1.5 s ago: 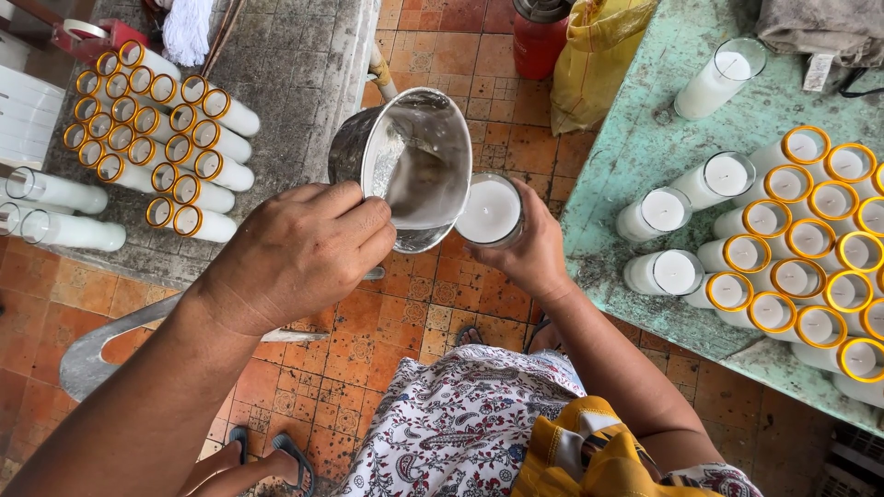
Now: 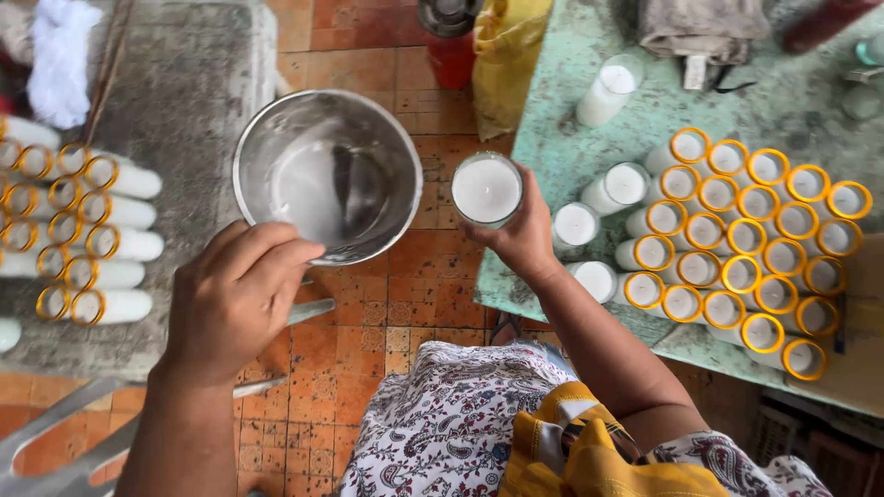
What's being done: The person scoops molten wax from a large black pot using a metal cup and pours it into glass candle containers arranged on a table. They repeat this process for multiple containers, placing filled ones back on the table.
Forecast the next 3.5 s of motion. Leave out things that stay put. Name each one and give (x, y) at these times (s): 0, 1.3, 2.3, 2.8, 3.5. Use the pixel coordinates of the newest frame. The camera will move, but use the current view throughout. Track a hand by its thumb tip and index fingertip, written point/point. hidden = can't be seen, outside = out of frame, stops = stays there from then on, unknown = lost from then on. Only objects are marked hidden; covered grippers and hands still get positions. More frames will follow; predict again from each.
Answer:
metal cup: (327, 177) outside (406, 14) (430, 23) (588, 375)
white candle in clear glass: (486, 191) (564, 134) (582, 139) (586, 133) (586, 133)
left hand: (299, 243)/(316, 247) (385, 28)/(388, 30) (373, 42)/(383, 39) (392, 49)/(400, 49) (530, 347)/(526, 360)
right hand: (464, 223)/(505, 164) (532, 133)/(591, 144) (561, 131)/(605, 154) (535, 136)/(582, 174) (424, 451)/(421, 461)

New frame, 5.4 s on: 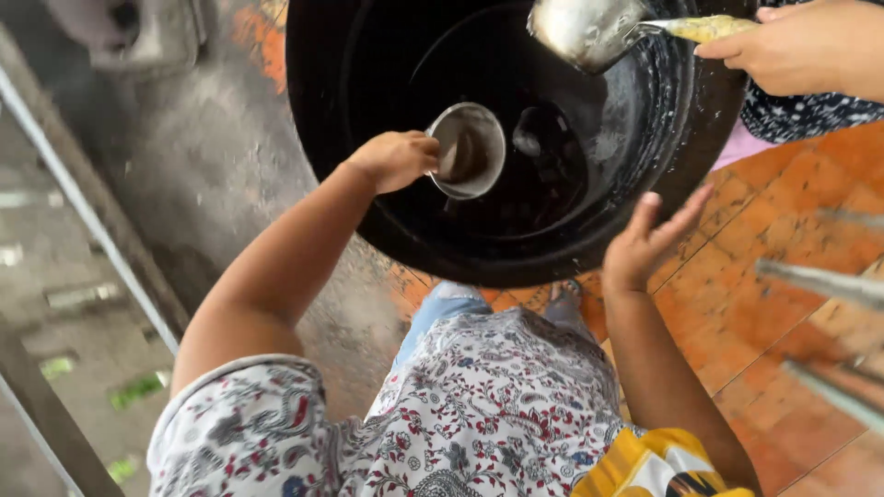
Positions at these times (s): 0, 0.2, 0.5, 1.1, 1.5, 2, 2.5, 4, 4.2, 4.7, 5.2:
metal cup: (464, 149) (470, 156) (470, 172) (464, 169) (464, 179) (477, 192) (512, 202) (392, 162) (384, 151) (375, 130) (368, 132)
left hand: (420, 171)/(438, 175) (431, 151)/(433, 163) (457, 174)/(457, 178) (446, 181)/(442, 190) (444, 197)/(441, 204) (453, 208)/(449, 214) (470, 195)/(470, 202) (364, 197)/(366, 195) (353, 184)/(356, 184) (343, 163)/(345, 163) (337, 162)/(339, 163)
right hand: (756, 4)/(702, 45) (672, 213)/(705, 207) (667, 208)/(697, 196) (671, 206)/(700, 191) (668, 211)/(698, 195) (669, 211)/(695, 192) (671, 207)/(700, 191) (561, 366)/(580, 364) (541, 351)/(564, 348) (500, 256)/(507, 252) (449, 222)/(468, 209)

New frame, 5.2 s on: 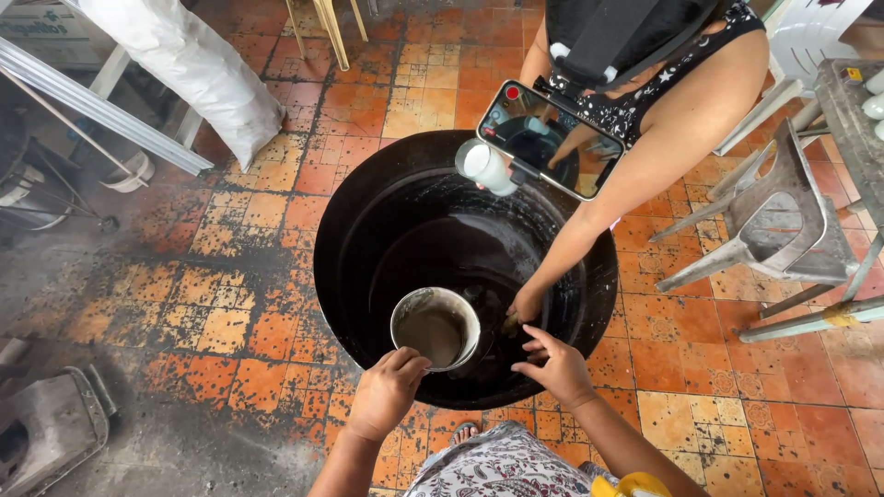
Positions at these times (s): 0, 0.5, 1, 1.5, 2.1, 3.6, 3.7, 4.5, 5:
metal cup: (435, 329) (468, 325) (645, 315) outside outside outside outside outside outside
left hand: (422, 366)/(425, 365) (452, 363)/(453, 364) (615, 343)/(611, 353) outside outside outside outside outside outside
right hand: (516, 363)/(521, 345) (576, 350)/(588, 320) (681, 444)/(683, 427) outside outside outside outside outside outside

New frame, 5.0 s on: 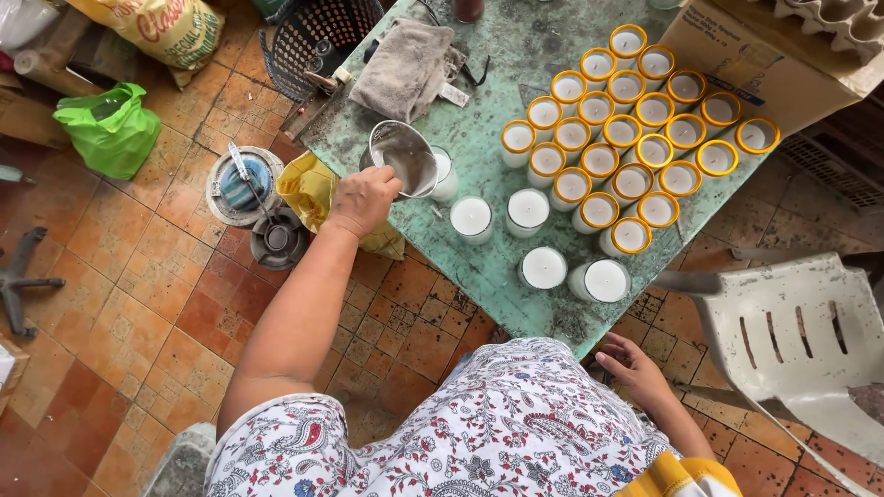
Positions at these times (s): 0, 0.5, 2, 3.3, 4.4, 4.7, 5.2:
metal cup: (402, 159) (403, 160) (400, 157) (390, 159) (271, 267) (266, 273) (268, 276)
left hand: (378, 188)/(388, 194) (396, 195)/(389, 195) (391, 187)/(387, 191) (383, 193)/(380, 197) (289, 303)/(291, 302) (283, 308)/(285, 305) (283, 311)/(285, 309)
right hand: (599, 356)/(604, 335) (601, 356)/(613, 334) (600, 365)/(612, 344) (594, 382)/(585, 373) (446, 194)/(435, 137) (448, 194)/(434, 144) (446, 195)/(429, 145)

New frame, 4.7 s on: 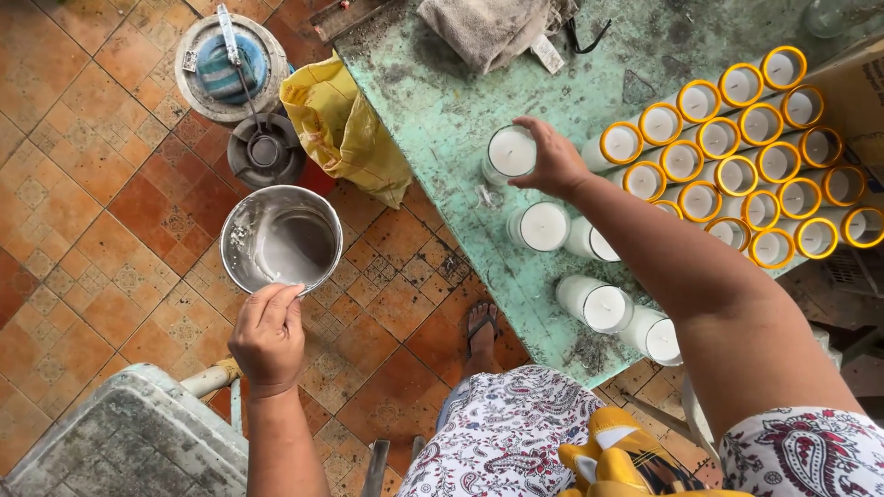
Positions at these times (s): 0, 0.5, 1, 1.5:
metal cup: (282, 242) (283, 245) (288, 245) (303, 240)
right hand: (511, 186)/(515, 121) (508, 186)/(510, 121) (514, 185)/(518, 120) (528, 183)/(554, 93)

